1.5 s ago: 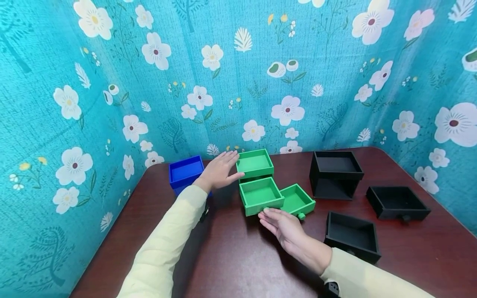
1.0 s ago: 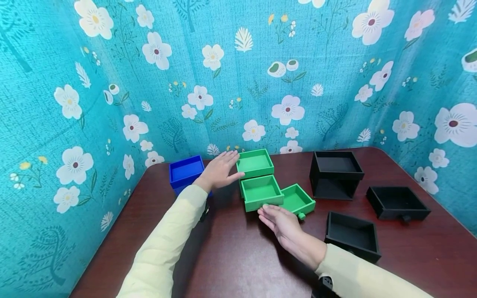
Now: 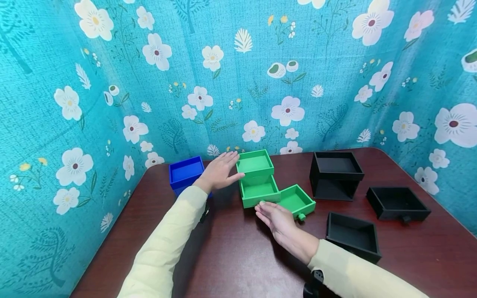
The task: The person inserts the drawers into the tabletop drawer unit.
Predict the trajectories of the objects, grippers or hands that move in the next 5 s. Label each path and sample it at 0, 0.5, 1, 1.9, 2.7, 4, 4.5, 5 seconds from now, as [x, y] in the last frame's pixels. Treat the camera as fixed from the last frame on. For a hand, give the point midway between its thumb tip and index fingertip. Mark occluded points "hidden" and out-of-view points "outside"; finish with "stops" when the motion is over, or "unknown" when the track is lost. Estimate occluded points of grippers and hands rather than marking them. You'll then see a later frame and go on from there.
green drawer with knob: [260, 190] [258, 189] [257, 187] [258, 185] stops
right hand: [265, 204] [262, 199] [262, 197] [262, 192] [262, 190] [263, 190] [262, 189] [261, 185]

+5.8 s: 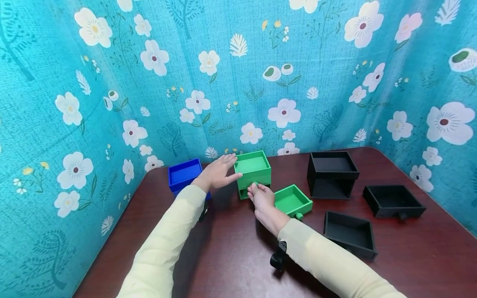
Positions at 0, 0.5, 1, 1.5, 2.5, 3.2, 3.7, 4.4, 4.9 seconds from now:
green drawer with knob: [291, 201] [291, 201] [291, 201] [291, 201] [291, 201] [290, 203] [289, 202] [287, 203] [275, 203]
right hand: [258, 184] [257, 190] [263, 202] [282, 214] [304, 221] [304, 216] [303, 216] [297, 215] [287, 216]

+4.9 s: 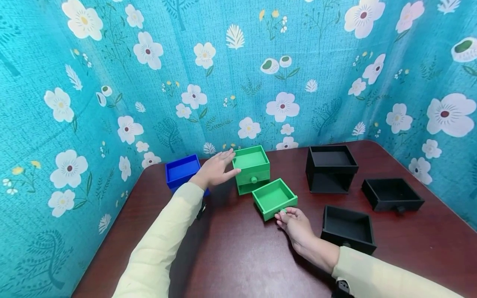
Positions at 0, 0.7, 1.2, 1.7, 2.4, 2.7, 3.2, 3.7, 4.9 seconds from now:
green drawer with knob: [274, 199] [264, 202] [261, 197] [258, 197] [258, 196] [258, 197] [258, 196] [259, 194] [256, 189]
right hand: [286, 211] [276, 215] [270, 212] [265, 210] [264, 210] [264, 210] [264, 209] [265, 207] [259, 196]

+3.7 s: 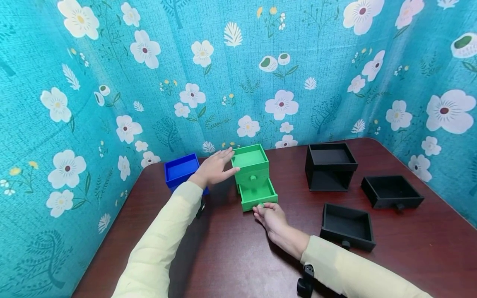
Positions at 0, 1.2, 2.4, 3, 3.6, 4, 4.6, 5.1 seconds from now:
green drawer with knob: [257, 193] [254, 188] [253, 184] [253, 184] [238, 183] stops
right hand: [264, 206] [258, 194] [258, 187] [259, 189] [264, 195] [281, 194] [319, 193] [353, 207]

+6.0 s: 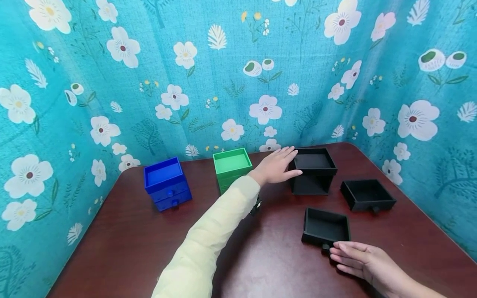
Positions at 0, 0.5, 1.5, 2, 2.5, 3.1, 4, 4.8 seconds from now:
black drawer with knob: [326, 228] [326, 228] [329, 228] [331, 220] [332, 205] [326, 197] [319, 191] [317, 189]
right hand: [341, 246] [336, 254] [331, 249] [335, 241] [335, 224] [329, 214] [324, 207] [320, 202]

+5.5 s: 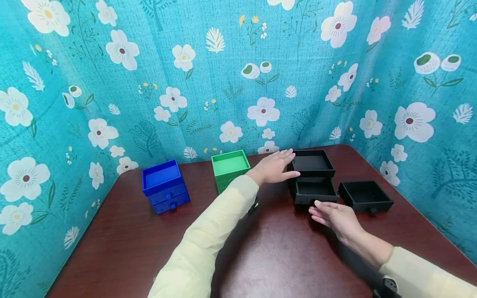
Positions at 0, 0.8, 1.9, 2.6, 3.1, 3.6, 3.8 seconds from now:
black drawer with knob: [315, 190] [314, 187] [313, 185] [313, 185] [312, 180] stops
right hand: [319, 202] [320, 195] [317, 190] [318, 189] [316, 184] stops

